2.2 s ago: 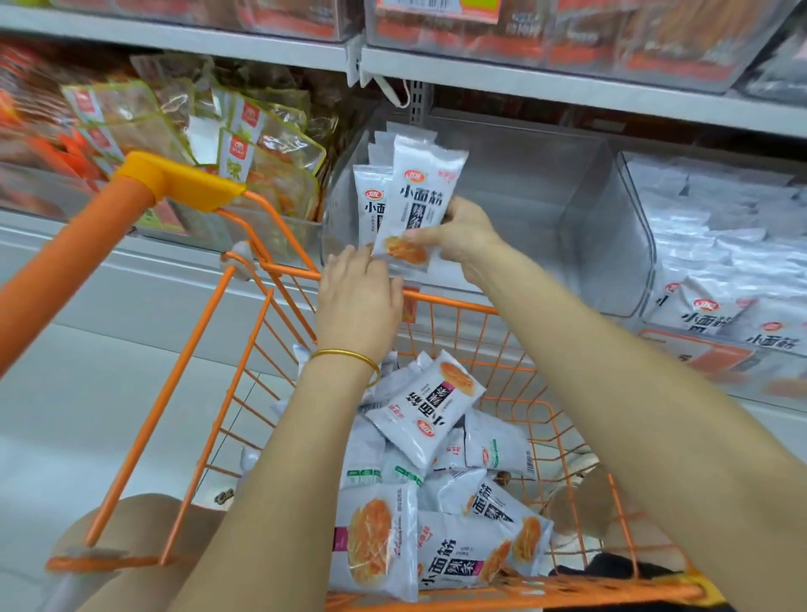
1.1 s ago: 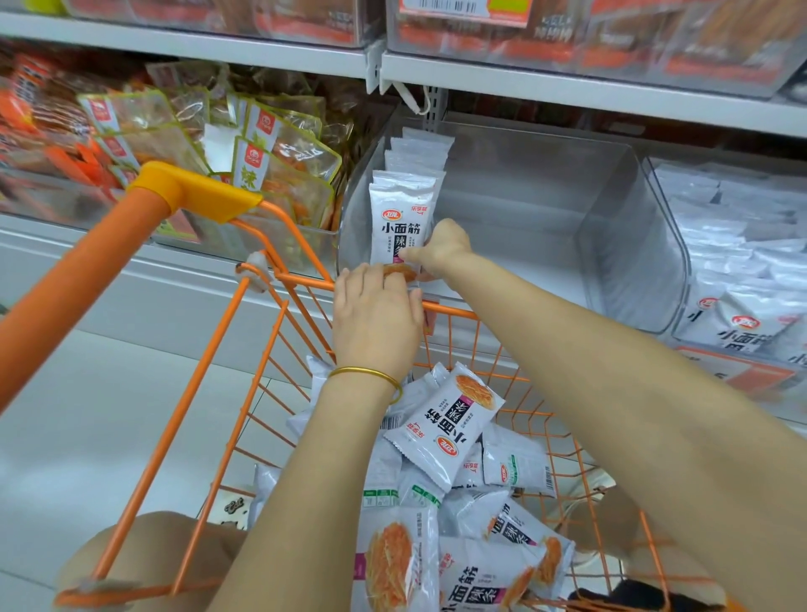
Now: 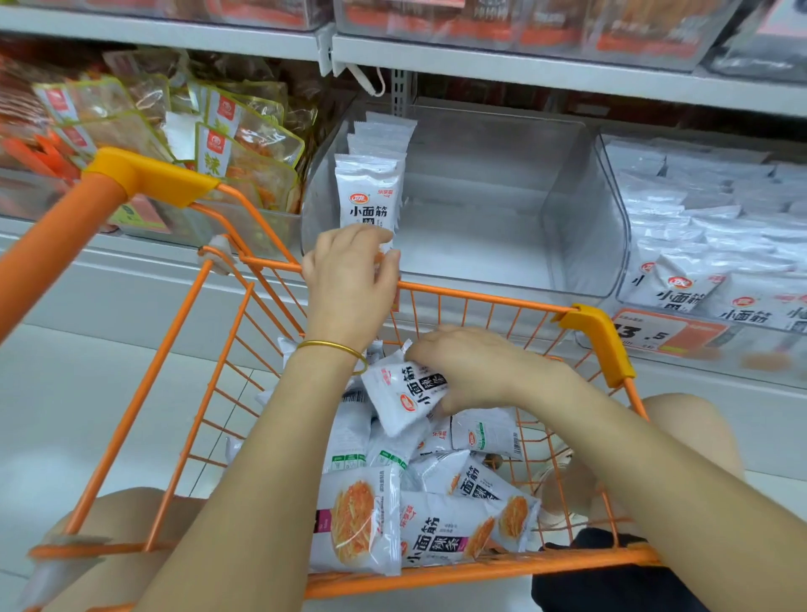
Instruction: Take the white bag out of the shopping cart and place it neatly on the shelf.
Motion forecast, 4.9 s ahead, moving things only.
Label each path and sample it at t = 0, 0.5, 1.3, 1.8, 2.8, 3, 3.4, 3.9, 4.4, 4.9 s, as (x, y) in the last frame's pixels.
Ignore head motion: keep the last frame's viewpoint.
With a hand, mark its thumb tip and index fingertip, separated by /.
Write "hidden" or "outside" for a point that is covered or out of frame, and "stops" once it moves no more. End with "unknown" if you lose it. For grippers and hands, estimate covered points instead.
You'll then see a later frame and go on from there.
white snack bag: (406, 389) (437, 272) (366, 218) (358, 220) (363, 215) stops
white snack bag: (485, 432) (485, 432) (485, 432) (485, 432) (497, 414) (499, 411) (490, 280) (429, 227) (368, 215) (347, 227)
left hand: (390, 247)/(389, 233) (418, 238)/(397, 214) (376, 258)/(357, 253) (377, 258)/(360, 253) (453, 292)/(450, 282) (450, 287)/(453, 272) (456, 255)/(459, 244) (401, 225)/(405, 234) (369, 267)/(354, 270) (372, 268)/(356, 265)
right hand: (427, 412)/(415, 369) (415, 298)/(444, 278) (359, 260)/(373, 234) (359, 260)/(373, 245) (471, 456)/(465, 396) (483, 429)/(476, 387) (497, 276)/(464, 240) (421, 246)/(414, 236) (374, 251)/(384, 234) (372, 256)/(396, 243)

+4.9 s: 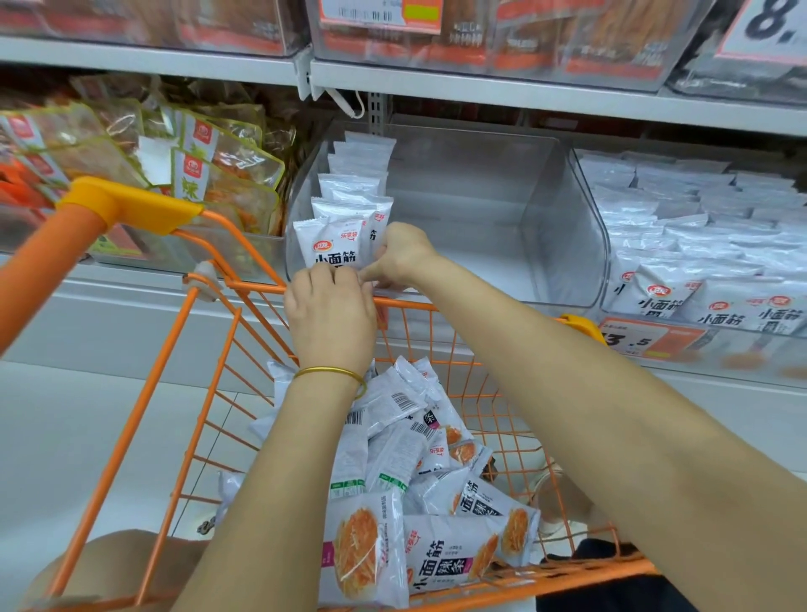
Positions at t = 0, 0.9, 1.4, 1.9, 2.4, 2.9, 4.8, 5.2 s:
white snack bag: (334, 250) (349, 228) stops
white snack bag: (429, 414) (432, 402) (447, 390) (431, 309) (357, 229) (332, 252) (326, 259) (326, 259)
left hand: (359, 288)/(343, 286) (428, 303)/(428, 291) (428, 297)/(430, 286) (422, 266)/(418, 255) (330, 279)/(322, 264) (333, 282)/(324, 270) (364, 289)/(379, 263) (428, 285)/(423, 281)
right hand: (358, 275)/(382, 262) (446, 371)/(450, 380) (466, 364)/(470, 369) (457, 276)/(456, 271) (369, 249)/(366, 234) (341, 281)/(364, 279) (453, 221)/(456, 212) (429, 207)/(441, 202)

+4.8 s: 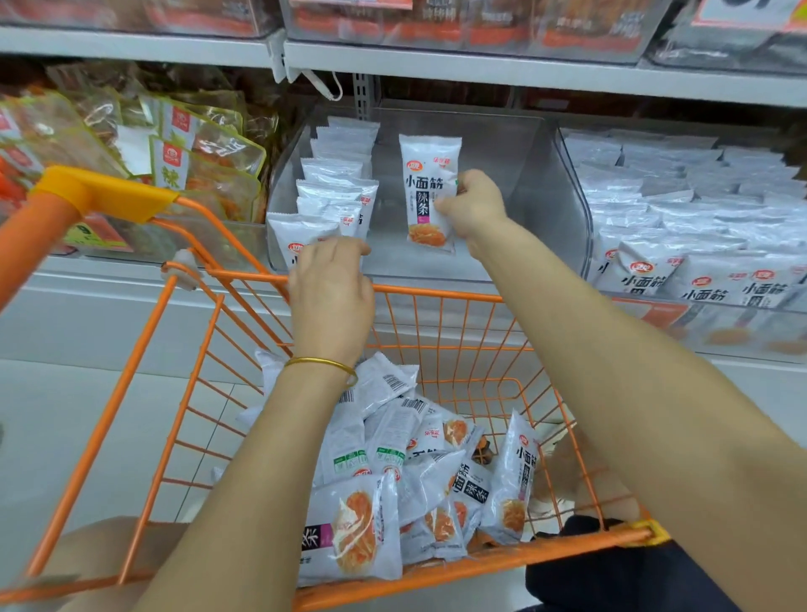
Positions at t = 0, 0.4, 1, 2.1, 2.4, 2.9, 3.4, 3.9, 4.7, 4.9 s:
white snack bag: (430, 192) (423, 183) (402, 162) (400, 122) stops
white snack bag: (393, 435) (393, 435) (393, 435) (425, 426) (507, 312) (431, 273) (449, 214) (402, 177) (394, 173) (394, 173)
left hand: (346, 273)/(362, 247) (412, 267)/(408, 265) (415, 267)/(406, 270) (398, 291)/(424, 274) (379, 304)/(446, 268) (443, 283)/(439, 261) (424, 261)/(410, 238) (406, 297)/(404, 265) (408, 300)/(406, 266) (406, 304)/(406, 269)
right hand: (438, 203)/(441, 194) (416, 191)/(428, 185) (383, 189)/(407, 176) (440, 369)/(439, 366) (483, 323)/(471, 316) (467, 258)/(439, 291) (451, 202)/(448, 220) (403, 185)/(415, 173) (404, 181)/(426, 166) (414, 229)/(419, 224)

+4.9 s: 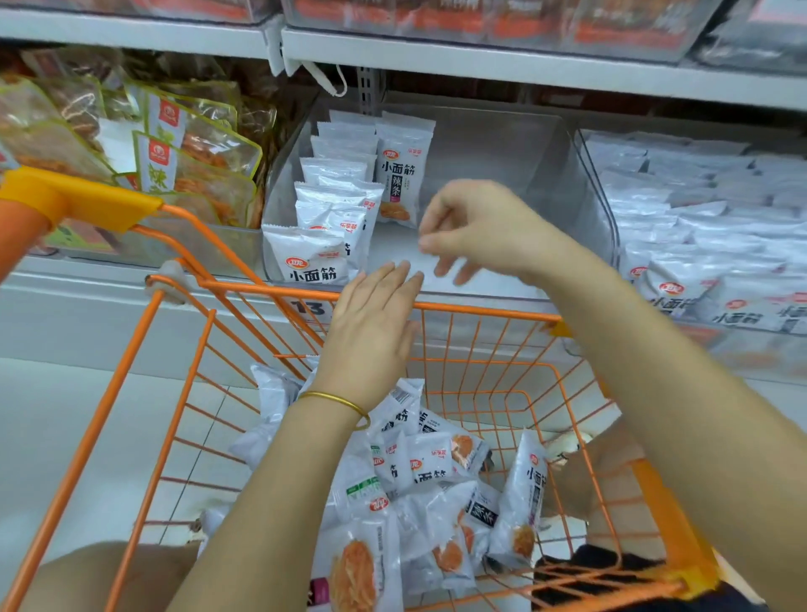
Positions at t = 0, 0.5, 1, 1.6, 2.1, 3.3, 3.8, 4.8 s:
white snack bag: (429, 461) (434, 464) (464, 373) (461, 220) (409, 189) (395, 182) stops
white snack bag: (520, 498) (520, 498) (520, 498) (520, 498) (520, 498) (523, 509) (517, 445) (431, 176)
left hand: (412, 319)/(412, 280) (409, 313)/(420, 266) (468, 307)/(442, 312) (408, 282)/(403, 273) (407, 304)/(405, 279) (437, 329)/(447, 281) (492, 337)/(482, 318) (414, 292)/(412, 272)
right hand: (422, 239)/(428, 234) (430, 446)/(454, 439) (485, 323)/(487, 321) (462, 230)/(462, 230) (411, 203)/(422, 191) (525, 447)/(499, 437) (504, 413)/(533, 398) (428, 200)/(434, 190)

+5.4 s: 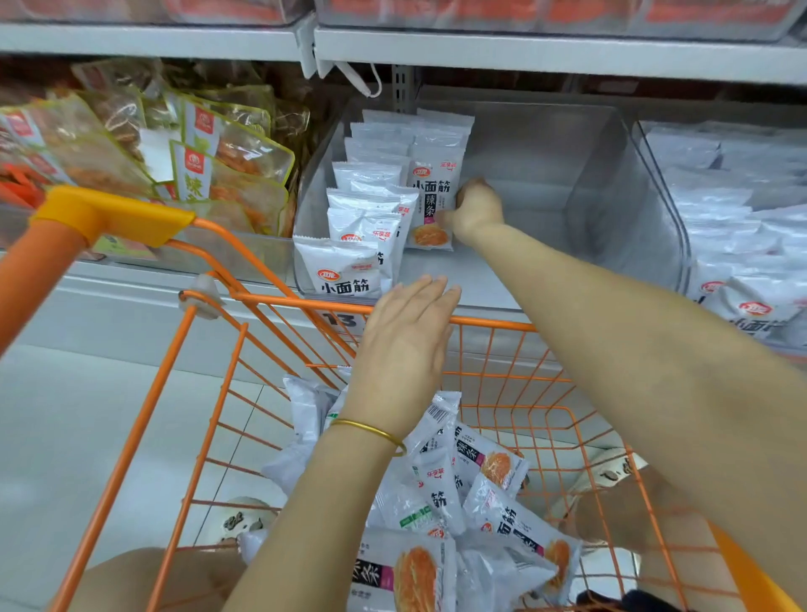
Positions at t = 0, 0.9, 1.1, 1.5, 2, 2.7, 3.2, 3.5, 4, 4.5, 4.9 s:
white snack bag: (432, 198) (455, 227) (455, 227) (455, 227) (455, 227) (455, 227) (455, 227) (455, 227) (455, 227) hidden hidden
white snack bag: (435, 419) (435, 419) (420, 425) (426, 427) (479, 346) (468, 273) (487, 217) (447, 212) (434, 210) stops
left hand: (439, 321)/(448, 290) (430, 325)/(443, 294) (430, 325)/(445, 296) (438, 323)/(448, 285) (507, 322)/(479, 288) (417, 254)/(442, 256) (425, 271)/(414, 241) (418, 301)/(412, 264) (419, 303)/(405, 275) (408, 305)/(398, 277) (411, 299)/(390, 278)
right hand: (435, 212)/(457, 198) (457, 421)/(473, 428) (437, 407)/(465, 425) (449, 409)/(461, 417) (510, 272)/(516, 282) (498, 235)/(509, 222) (476, 228)/(475, 211) (440, 244)/(451, 211) (424, 225)/(450, 203) (443, 242)/(437, 234) (403, 249)/(393, 243)

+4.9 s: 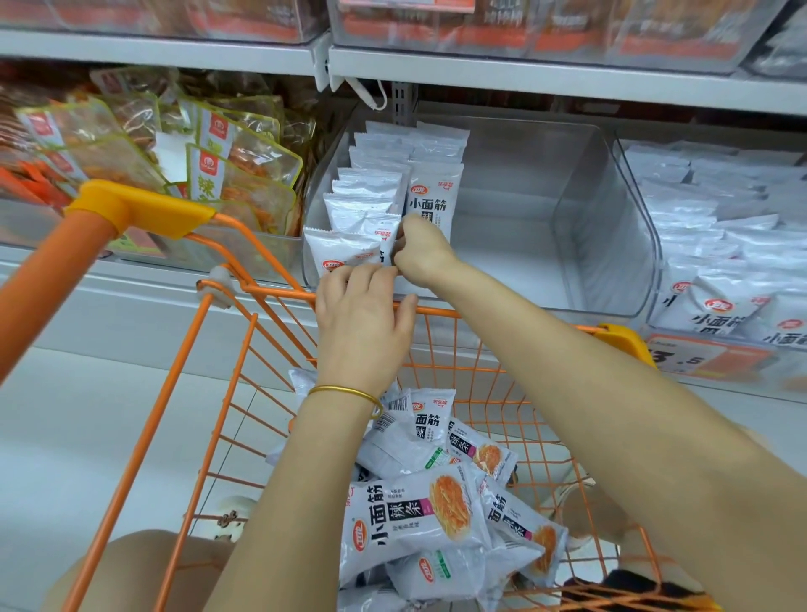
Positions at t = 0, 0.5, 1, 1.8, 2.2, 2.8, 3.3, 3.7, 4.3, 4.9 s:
white snack bag: (411, 512) (411, 512) (400, 530) (468, 204) (432, 227) (438, 236) stops
white snack bag: (402, 448) (402, 448) (402, 448) (402, 448) (402, 448) (402, 448) (429, 475) (544, 370) (495, 344) (438, 248)
left hand: (412, 292)/(392, 275) (402, 292)/(399, 278) (401, 328)/(399, 321) (414, 318)/(408, 296) (412, 323)/(410, 297) (414, 321)/(410, 295) (425, 321)/(434, 294) (516, 363)/(508, 330) (471, 319)/(452, 283) (420, 331)/(426, 297)
right hand: (403, 250)/(394, 244) (432, 242)/(425, 224) (398, 543)/(406, 486) (445, 226)/(448, 208) (415, 239)/(439, 222) (453, 266)/(467, 254) (425, 467)/(418, 417) (505, 316)/(495, 331) (468, 288)/(471, 313) (428, 247)/(438, 250)

